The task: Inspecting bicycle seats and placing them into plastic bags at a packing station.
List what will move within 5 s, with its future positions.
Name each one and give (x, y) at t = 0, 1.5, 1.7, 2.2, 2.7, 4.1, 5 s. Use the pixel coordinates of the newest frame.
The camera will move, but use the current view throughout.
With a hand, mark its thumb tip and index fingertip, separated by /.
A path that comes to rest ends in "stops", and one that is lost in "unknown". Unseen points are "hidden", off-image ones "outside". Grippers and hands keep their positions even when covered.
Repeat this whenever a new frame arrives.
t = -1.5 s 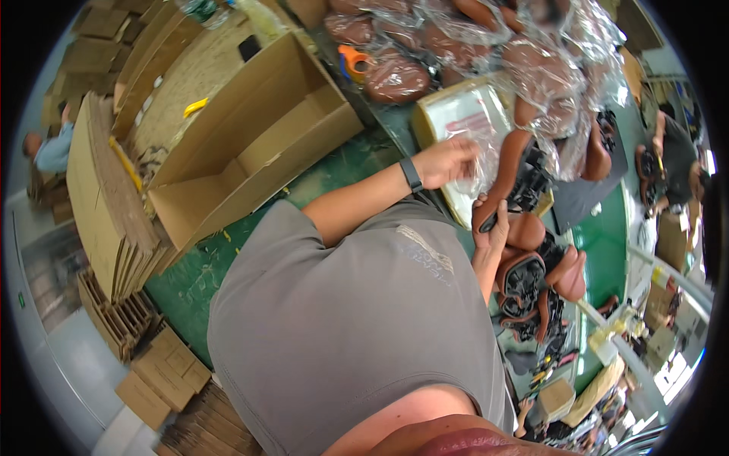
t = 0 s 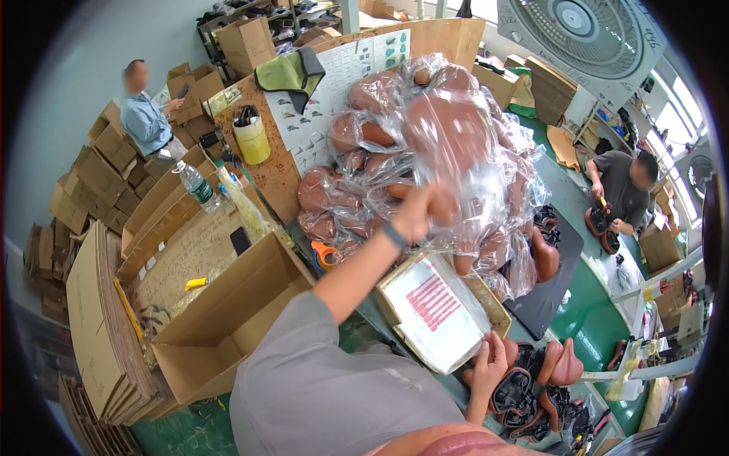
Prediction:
brown bicycle seat: (447, 135) (448, 88) stops
clear plastic bag: (453, 154) (448, 88) stops
brown bicycle seat: (544, 249) (552, 249) (558, 283) (499, 345) (488, 366) (497, 375) (467, 344)
left hand: (442, 182)/(452, 183) (481, 332)/(486, 327) (498, 304)/(500, 318) (507, 335)/(503, 311) (485, 349)/(493, 321) (448, 334)/(447, 328) (437, 362)/(438, 356)
right hand: (484, 345)/(493, 333) (548, 268)/(564, 263) (555, 302)/(569, 295) (502, 365)/(489, 358) (501, 386)/(468, 378) (469, 389)/(474, 378) (452, 375)/(449, 365)

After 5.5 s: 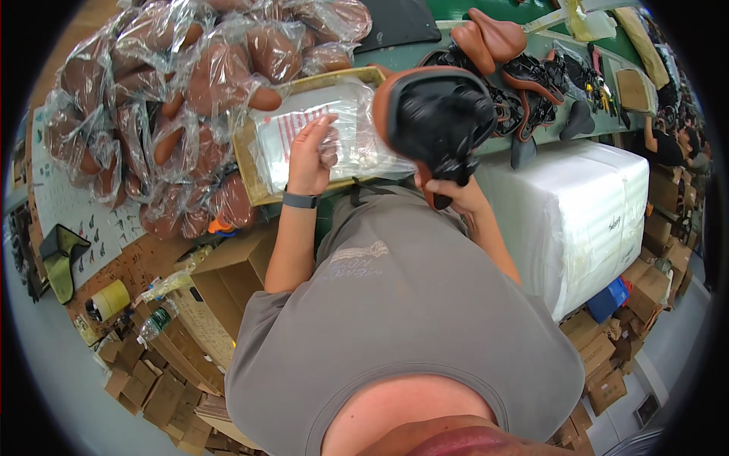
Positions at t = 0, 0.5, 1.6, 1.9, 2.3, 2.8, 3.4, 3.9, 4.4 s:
brown bicycle seat: (433, 120) (443, 52) (402, 25) stops
clear plastic bag: (359, 142) (431, 65) (401, 25) stops
brown bicycle seat: hidden outside outside outside outside (518, 97) (522, 91) stops
brown bicycle seat: hidden outside outside outside outside (541, 75) (538, 98) (455, 117) (468, 139)
brown bicycle seat: hidden outside outside outside outside (474, 43) (460, 49) stops
left hand: (320, 119)/(331, 117) (421, 106)/(423, 102) outside outside outside (467, 69)/(487, 56) (474, 77)/(494, 66) (445, 86)/(445, 57) (446, 81)/(437, 68)
right hand: (431, 178)/(425, 152) (441, 77)/(442, 64) outside outside (509, 24)/(518, 7) (524, 98)/(531, 84) (464, 138)/(464, 91) (474, 118)/(424, 145) (504, 160)/(449, 167)

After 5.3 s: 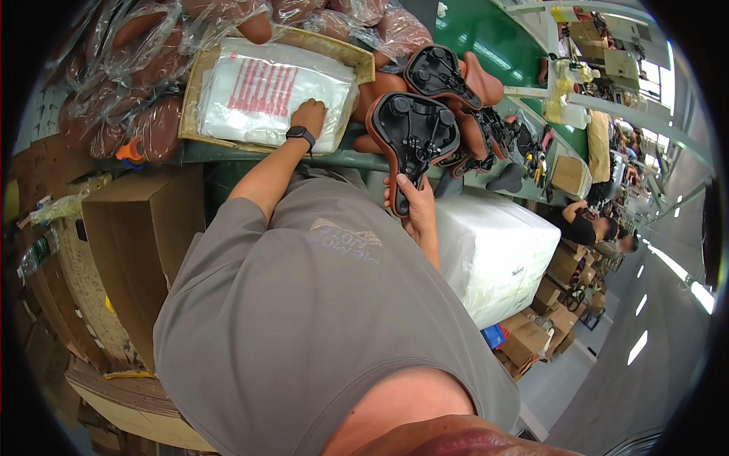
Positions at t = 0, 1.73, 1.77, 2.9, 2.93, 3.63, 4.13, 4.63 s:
brown bicycle seat: (412, 137) (341, 53) (351, 54) (377, 84) (377, 84) (368, 7) stops
brown bicycle seat: (440, 74) (440, 74) (440, 74) (440, 74) (440, 74) (435, 77) (420, 50) (392, 79)
clear plastic bag: hidden (286, 101) (290, 101) (376, 55) (377, 65) (361, 3) stops
left hand: (328, 113)/(321, 110) (252, 90)/(262, 89) (241, 84)/(250, 83) (373, 87)/(390, 73) (376, 106)/(400, 97) (293, 51)/(299, 49) (397, 117)/(422, 92) (398, 39)/(394, 2)
right hand: (400, 174)/(400, 168) (344, 103)/(335, 85) (352, 102)/(344, 84) (378, 140)/(415, 102) (379, 137)/(422, 103) (454, 103)/(467, 80) (456, 79)/(407, 75) (434, 121)/(370, 132)

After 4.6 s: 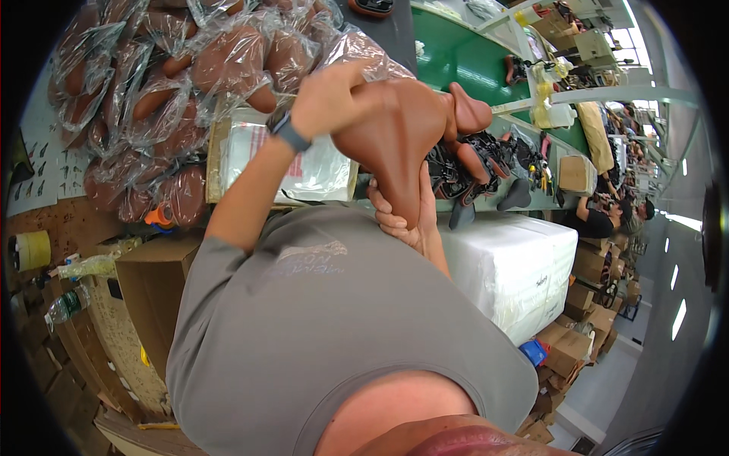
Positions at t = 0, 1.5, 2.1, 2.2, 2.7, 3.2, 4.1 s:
brown bicycle seat: (393, 131) (383, 158) (315, 158) (349, 146) (371, 177) (349, 166) (336, 54)
clear plastic bag: hidden hidden (301, 189) (300, 179) (293, 160) (346, 162) (333, 56)
left hand: (392, 96)/(383, 62) (299, 153)/(299, 154) (268, 201)/(278, 199) (252, 202)/(259, 200) (277, 155)/(285, 154) (345, 223)/(360, 216) (293, 195)/(289, 181)
right hand: (433, 162)/(381, 180) (367, 202)/(366, 186) (319, 202)/(314, 192) (337, 199)/(330, 186) (363, 240)/(374, 208) (354, 222)/(376, 175) (437, 156)/(455, 145)

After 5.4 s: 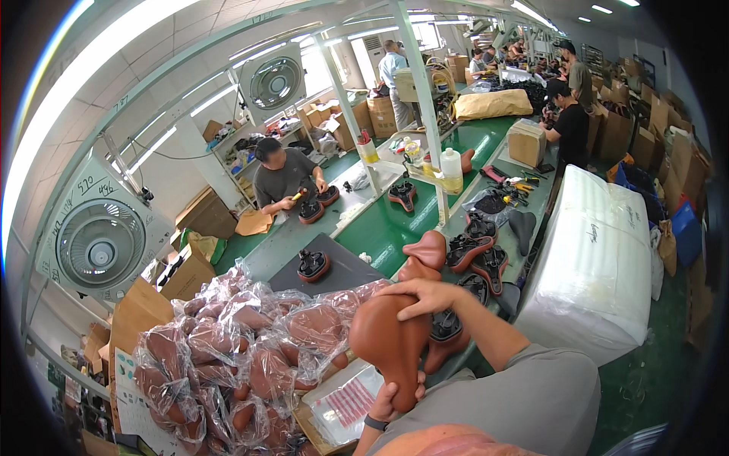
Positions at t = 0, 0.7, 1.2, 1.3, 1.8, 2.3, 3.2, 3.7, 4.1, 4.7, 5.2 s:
brown bicycle seat: (391, 340) (363, 346) (411, 337) (414, 342) (443, 311) (448, 329) (362, 362) (376, 357) (365, 346) (268, 341) (275, 335)
clear plastic bag: hidden hidden hidden hidden hidden hidden (361, 407) (392, 400) (342, 345) (272, 360) (281, 356)
left hand: (391, 380)/(420, 367) (417, 371)/(395, 338) (384, 344)/(357, 333) (358, 342)/(355, 340) (394, 382)/(388, 385) (377, 382)/(383, 381) (335, 426)/(337, 419) (344, 378)/(350, 373) (355, 361)/(354, 357) (274, 386)/(271, 384) (296, 387)/(283, 389)
right hand: (401, 321)/(378, 297) (400, 350)/(394, 379) (433, 349)/(401, 379) (430, 351)/(399, 384) (437, 375)/(430, 366) (442, 371)/(443, 367) (371, 393)/(366, 390) (399, 386)/(381, 378) (376, 354)/(367, 318) (343, 355)/(332, 343) (469, 307)/(448, 291)

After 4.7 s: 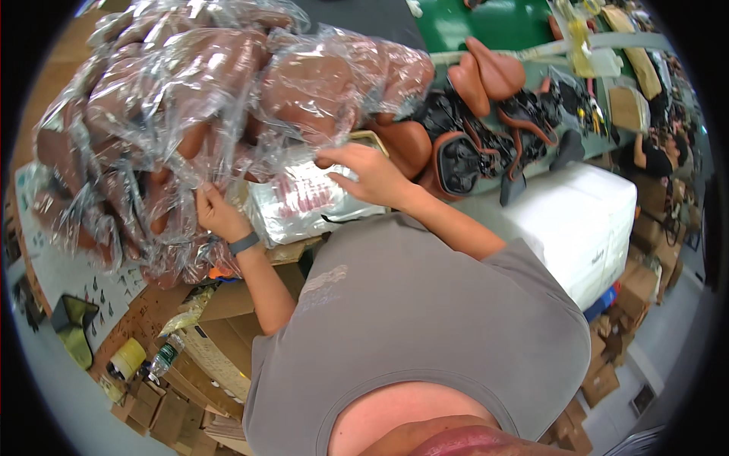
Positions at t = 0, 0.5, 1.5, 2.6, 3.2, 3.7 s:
brown bicycle seat: (214, 82) (227, 71) (210, 103) stops
clear plastic bag: (212, 114) (228, 107) (210, 133) stops
brown bicycle seat: (456, 165) (455, 167) (391, 258) (430, 168) outside outside
left hand: (210, 182)/(206, 173) (243, 184)/(221, 180) (385, 255)/(379, 200) (361, 122)/(371, 118) (390, 180)/(385, 173) (386, 177)/(380, 171)
right hand: (337, 174)/(329, 148) (486, 172)/(487, 143) (427, 278)/(441, 255) (458, 197)/(467, 159) outside outside

